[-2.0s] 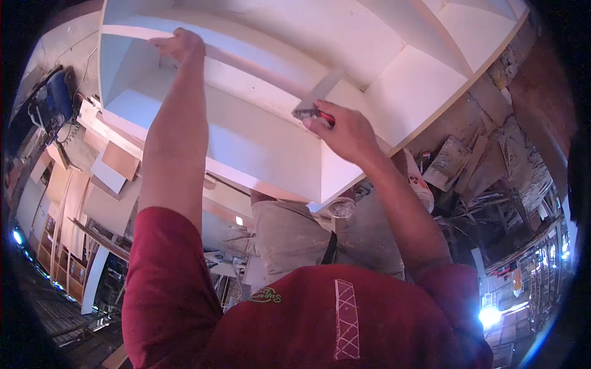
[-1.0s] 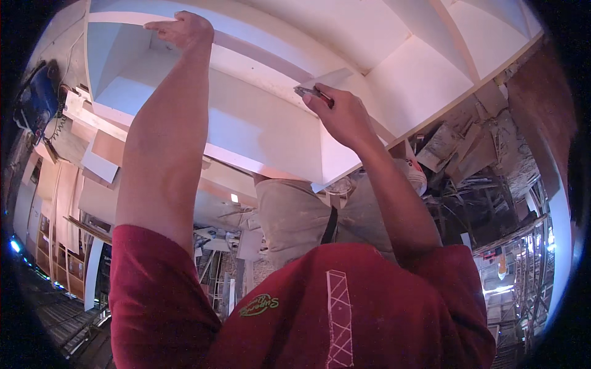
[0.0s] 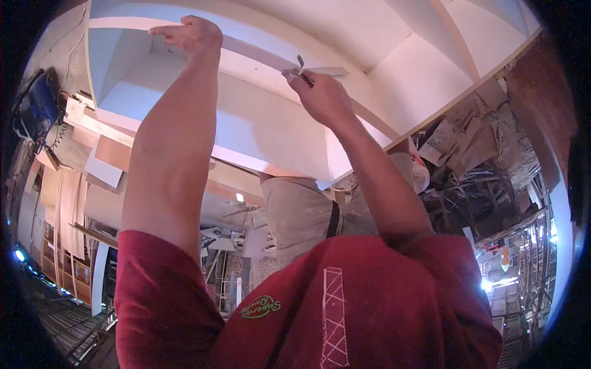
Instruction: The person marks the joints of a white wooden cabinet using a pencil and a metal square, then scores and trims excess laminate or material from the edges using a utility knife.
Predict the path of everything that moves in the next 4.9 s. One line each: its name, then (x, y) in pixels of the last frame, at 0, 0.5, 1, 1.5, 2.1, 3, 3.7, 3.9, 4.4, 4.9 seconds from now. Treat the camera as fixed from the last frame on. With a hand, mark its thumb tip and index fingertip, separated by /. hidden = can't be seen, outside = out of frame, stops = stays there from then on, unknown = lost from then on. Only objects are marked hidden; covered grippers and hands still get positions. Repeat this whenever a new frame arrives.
red and black utility knife: (304, 78) (291, 85) (283, 75) (269, 62) (289, 66) (286, 77) (250, 60) (247, 62) (214, 49) (203, 35)
metal try square: (322, 71) (310, 74) (296, 67) (287, 58) (282, 58) (279, 65) (256, 50) (250, 52) (216, 36) (202, 29)
left hand: (185, 23)/(151, 34) (182, 24)/(146, 40) (183, 24)/(146, 37) (175, 19)/(138, 34) (188, 19)/(150, 36) (84, 27)/(76, 33) (96, 15)/(97, 24) (101, 12)/(97, 25) (86, 24)/(88, 30) (105, 8)/(100, 21)
right hand: (292, 79)/(300, 83) (275, 81)/(290, 84) (266, 77)/(278, 83) (254, 67)/(265, 71) (271, 67)/(282, 70) (268, 80)/(283, 74) (234, 61)/(249, 63) (230, 63)/(247, 66) (201, 53)/(220, 63) (190, 40)/(210, 49)

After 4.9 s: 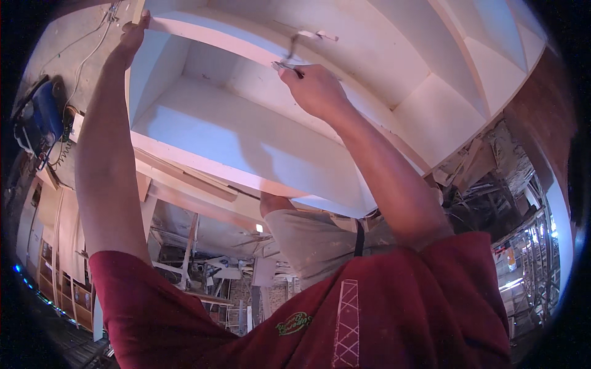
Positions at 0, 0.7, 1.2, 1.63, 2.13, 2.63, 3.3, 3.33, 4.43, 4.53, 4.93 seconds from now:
red and black utility knife: (294, 70) (269, 65) (265, 55) (264, 65) (233, 48) (218, 46) (201, 32) (203, 35) (189, 23) (190, 37) (174, 26)
metal try square: (294, 64) (266, 57) (258, 51) (259, 52) (231, 45) (214, 43) (203, 28) (204, 30) (196, 15) (189, 30) (174, 23)
right hand: (284, 74)/(296, 86) (255, 63)/(268, 75) (249, 59)/(265, 73) (247, 63)/(266, 78) (227, 54)/(244, 64) (205, 51)/(228, 59) (191, 38)/(213, 45) (191, 38)/(213, 45) (176, 31)/(201, 36) (176, 37)/(200, 42) (165, 32)/(186, 36)

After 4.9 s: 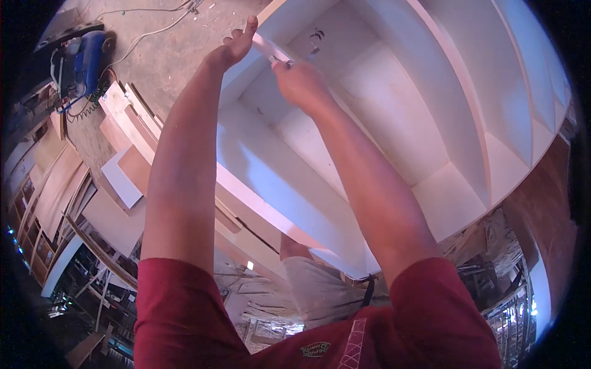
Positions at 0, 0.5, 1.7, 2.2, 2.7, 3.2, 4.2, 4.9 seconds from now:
red and black utility knife: (284, 63) (278, 59) (255, 38) (274, 35) (295, 33) (261, 41) (258, 41) (358, 59)
left hand: (251, 20)/(233, 34) (248, 16)/(235, 32) (239, 20)/(247, 34) (238, 20)/(246, 35) (242, 19)/(245, 31) (238, 19)/(244, 30) (238, 18)/(247, 31) (260, 34)/(235, 36)
right hand: (278, 65)/(287, 77) (268, 57)/(284, 67) (250, 40)/(267, 57) (243, 38)/(263, 55) (289, 24)/(294, 45) (254, 37)/(265, 53) (251, 35)/(266, 52) (345, 44)/(346, 56)

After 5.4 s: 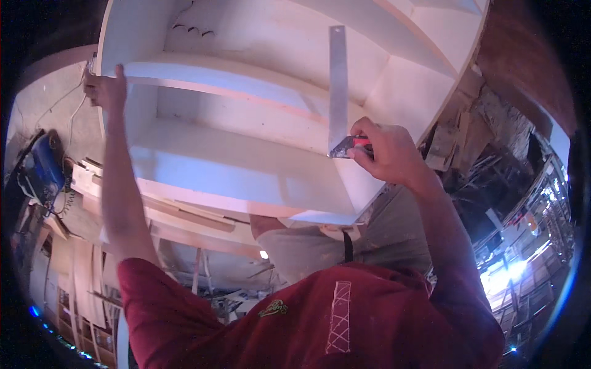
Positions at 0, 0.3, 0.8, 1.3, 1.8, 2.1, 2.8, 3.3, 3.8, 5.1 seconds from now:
red and black utility knife: (356, 143) (357, 184) (355, 163) (305, 112) (272, 97) (258, 93) (251, 99) (207, 77) (191, 80) (136, 75)
metal try square: (338, 89) (323, 126) (335, 119) (295, 95) (259, 95) (246, 93) (244, 95) hidden hidden hidden
left hand: (121, 71)/(96, 74) (311, 140)/(318, 140) (198, 90)/(190, 74) (184, 84)/(180, 76) (191, 62)/(184, 60) (98, 74)/(81, 81) (99, 79)/(96, 95) (103, 73)/(94, 93) (106, 74)/(95, 92) (108, 72)/(97, 92)
right hand: (351, 151)/(354, 133) (356, 193)/(356, 173) (350, 179)/(355, 136) (305, 118)/(304, 101) (261, 103)/(263, 99) (245, 102)/(251, 102) (232, 99)/(246, 103) (195, 83)/(214, 89) (174, 89)/(200, 87) (125, 82)/(153, 79)

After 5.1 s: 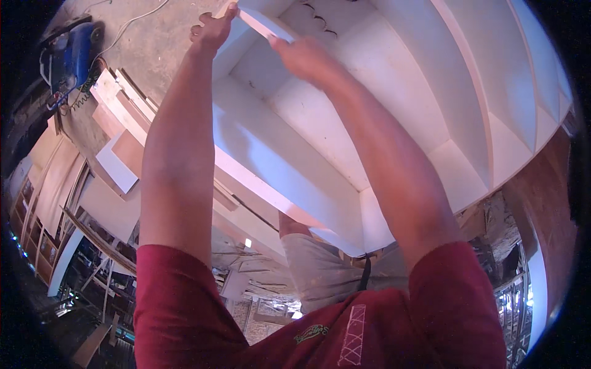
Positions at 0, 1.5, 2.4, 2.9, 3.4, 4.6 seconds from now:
red and black utility knife: (282, 41) hidden hidden hidden hidden (428, 225)
left hand: (233, 8)/(200, 17) (232, 4)/(201, 15) (232, 4)/(209, 16) (229, 8)/(207, 19) (228, 7)/(208, 16) (347, 97)/(354, 84)
right hand: (271, 40)/(290, 55) (231, 10)/(254, 19) (228, 3)/(248, 19) (235, 12)/(257, 20) outside/(271, 11) (425, 232)/(430, 218)

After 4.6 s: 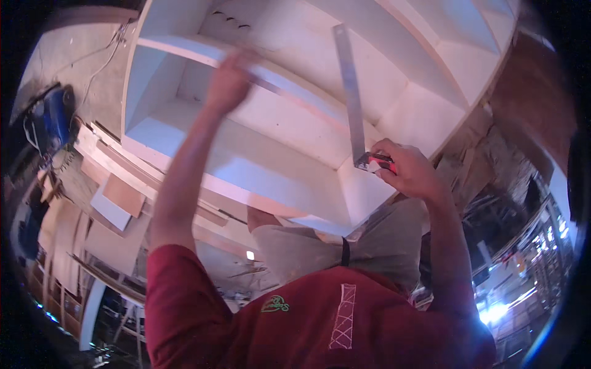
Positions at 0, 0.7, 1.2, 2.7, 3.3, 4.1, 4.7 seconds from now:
red and black utility knife: (381, 161) (352, 165) (260, 130) (303, 148) (306, 149) (314, 146) (338, 147)
metal try square: (350, 95) (334, 125) (272, 95) (305, 106) (314, 108) (312, 112) (326, 112)
left hand: (246, 69)/(247, 55) (306, 101)/(301, 98) (255, 74)/(244, 74) (290, 113)/(290, 94) (299, 105)/(303, 100) (291, 115)/(297, 102) (306, 125)/(310, 108)
right hand: (381, 171)/(380, 151) (349, 165)/(353, 155) (253, 131)/(265, 128) (299, 147)/(305, 144) (301, 147)/(307, 144) (311, 142)/(314, 140) (332, 149)/(335, 148)

